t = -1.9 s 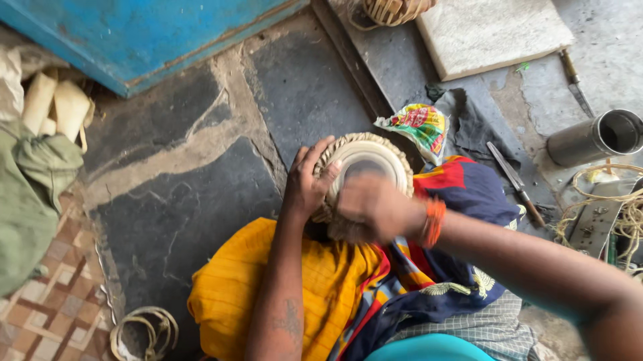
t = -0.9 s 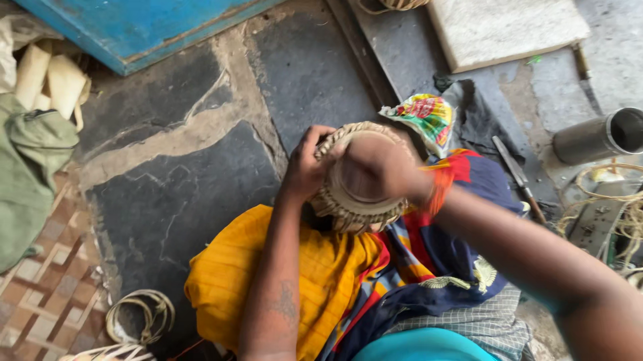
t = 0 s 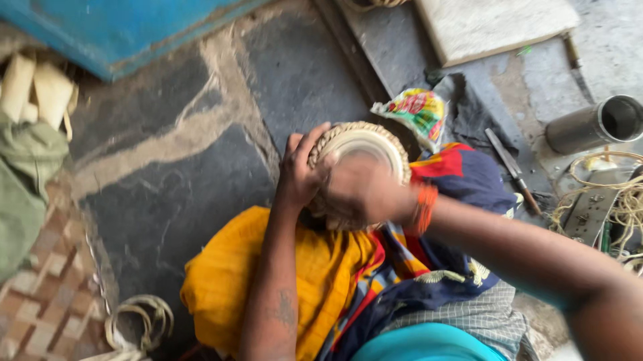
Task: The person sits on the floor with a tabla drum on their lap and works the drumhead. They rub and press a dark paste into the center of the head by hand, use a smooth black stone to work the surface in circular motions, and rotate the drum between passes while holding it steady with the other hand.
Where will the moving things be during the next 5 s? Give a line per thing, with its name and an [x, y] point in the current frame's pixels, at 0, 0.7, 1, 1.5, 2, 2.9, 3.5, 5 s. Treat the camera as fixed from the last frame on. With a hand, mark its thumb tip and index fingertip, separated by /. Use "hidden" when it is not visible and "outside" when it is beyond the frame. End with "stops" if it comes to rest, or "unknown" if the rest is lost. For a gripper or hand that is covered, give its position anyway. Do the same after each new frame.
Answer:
left hand: [336, 155]/[322, 125] [338, 156]/[316, 130] [339, 157]/[328, 122] [335, 158]/[324, 125] [333, 155]/[327, 125] [325, 158]/[303, 129] [335, 156]/[319, 126] [333, 156]/[322, 123]
right hand: [336, 188]/[333, 163] [344, 185]/[347, 167] [330, 212]/[321, 181] [338, 206]/[343, 186] [340, 181]/[337, 160] [333, 165]/[338, 150] [331, 192]/[329, 166] [333, 191]/[336, 175]

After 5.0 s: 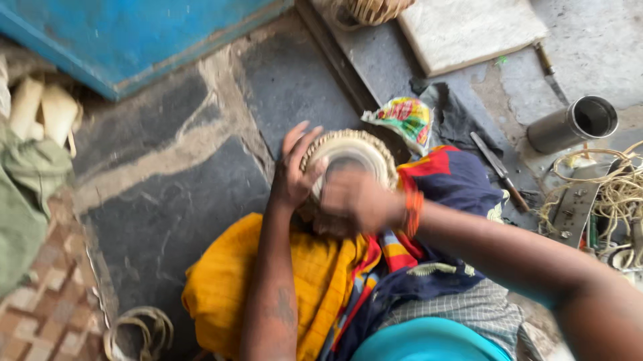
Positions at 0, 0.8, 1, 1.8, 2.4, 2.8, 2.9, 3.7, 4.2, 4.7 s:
small tabla drum with braided rim: [348, 176] [349, 176] [347, 182] [339, 172] [342, 182] [337, 176] [333, 176] [326, 176] [339, 164] [336, 171]
left hand: [327, 161]/[315, 131] [326, 163]/[314, 129] [327, 162]/[312, 132] [314, 163]/[289, 156] [332, 169]/[317, 155] [330, 130]/[327, 126] [334, 135]/[332, 128] [346, 137]/[346, 134] [361, 132]/[357, 127] [355, 123]/[347, 118]
right hand: [329, 195]/[331, 179] [329, 188]/[329, 173] [332, 181]/[336, 165] [324, 193]/[318, 167] [311, 157]/[305, 119] [349, 214]/[371, 156] [342, 216]/[365, 156] [336, 222]/[359, 147] [348, 202]/[369, 136] [346, 205]/[372, 130]

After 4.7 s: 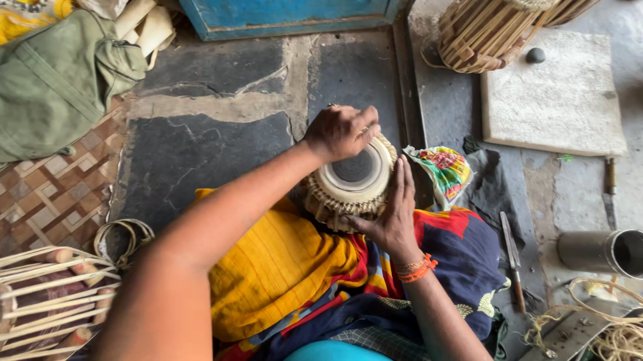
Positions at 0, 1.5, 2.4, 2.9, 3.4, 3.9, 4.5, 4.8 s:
left hand: [389, 147]/[384, 139] [409, 153]/[403, 136] [393, 159]/[392, 148] [373, 130]/[374, 125] [369, 124]/[368, 124] [387, 157]/[386, 150] [387, 145]/[384, 138] [395, 144]/[389, 139]

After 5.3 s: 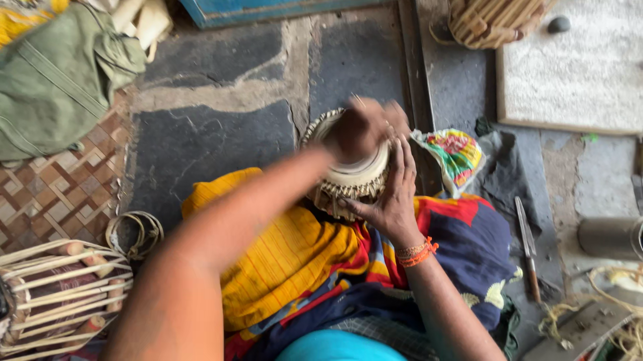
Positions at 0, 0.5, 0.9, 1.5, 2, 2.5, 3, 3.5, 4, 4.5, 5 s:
small tabla drum with braided rim: [348, 163] [345, 161] [349, 168] [351, 165] [357, 168] [365, 173] [378, 186] [380, 183] [368, 182] [370, 189] [371, 183]
left hand: [401, 131]/[394, 124] [405, 136]/[408, 124] [412, 118]/[401, 109] [418, 126]/[404, 115] [429, 141]/[413, 137] [432, 141]/[435, 108] [375, 139]/[385, 130] [368, 135]/[371, 130] [362, 142]/[368, 122] [364, 141]/[375, 125] [365, 140]/[374, 128]
right hand: [344, 201]/[396, 144] [341, 203]/[400, 142] [342, 202]/[400, 142] [343, 203]/[400, 142] [354, 212]/[407, 157] [388, 190]/[413, 153] [381, 153]/[396, 152] [365, 186]/[362, 172] [355, 172]/[360, 161] [352, 172]/[359, 162] [338, 207]/[348, 193]

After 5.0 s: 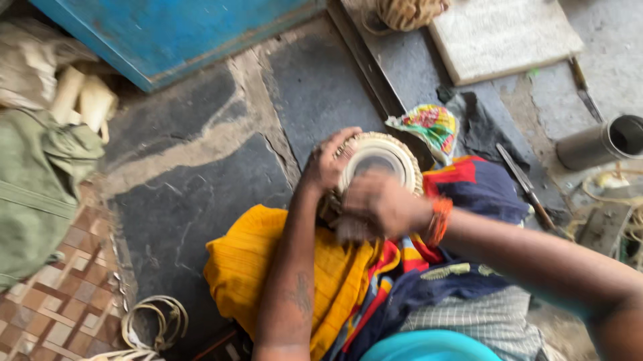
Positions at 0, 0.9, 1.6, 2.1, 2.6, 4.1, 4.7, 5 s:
left hand: [356, 142]/[358, 129] [353, 145]/[355, 130] [335, 137]/[325, 139] [344, 144]/[349, 136] [346, 144]/[353, 135] [343, 140]/[351, 138] stops
right hand: [359, 214]/[363, 197] [362, 200]/[353, 183] [350, 193]/[349, 172] [358, 185]/[358, 161] [349, 189]/[352, 165] [362, 213]/[370, 194] [371, 198]/[376, 177] [368, 203]/[372, 182]

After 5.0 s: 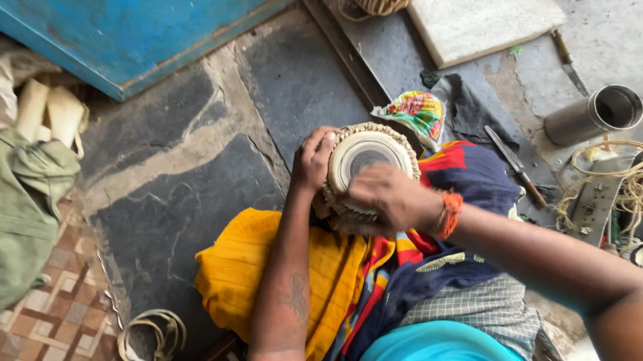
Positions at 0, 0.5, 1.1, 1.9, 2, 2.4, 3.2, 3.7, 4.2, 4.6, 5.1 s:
smooth black stone: hidden hidden hidden hidden hidden hidden [441, 158] [434, 168] [456, 189] [432, 196] [421, 154]
left hand: [329, 133]/[337, 131] [328, 134]/[334, 130] [328, 133]/[334, 129] [333, 138]/[337, 134] [333, 138]/[336, 134] [330, 139]/[334, 135] [327, 147]/[319, 129] [397, 230]/[361, 184] [408, 225]/[379, 179] [377, 223]/[342, 181] [382, 221]/[335, 177]
right hand: [360, 198]/[362, 176] [342, 176]/[343, 149] [329, 178]/[329, 156] [338, 215]/[344, 192] [344, 200]/[348, 177] [353, 200]/[347, 176] [448, 111]/[438, 125] [442, 129]/[427, 143] [478, 160]/[458, 167] [444, 182]/[424, 182] [434, 136]/[416, 145]

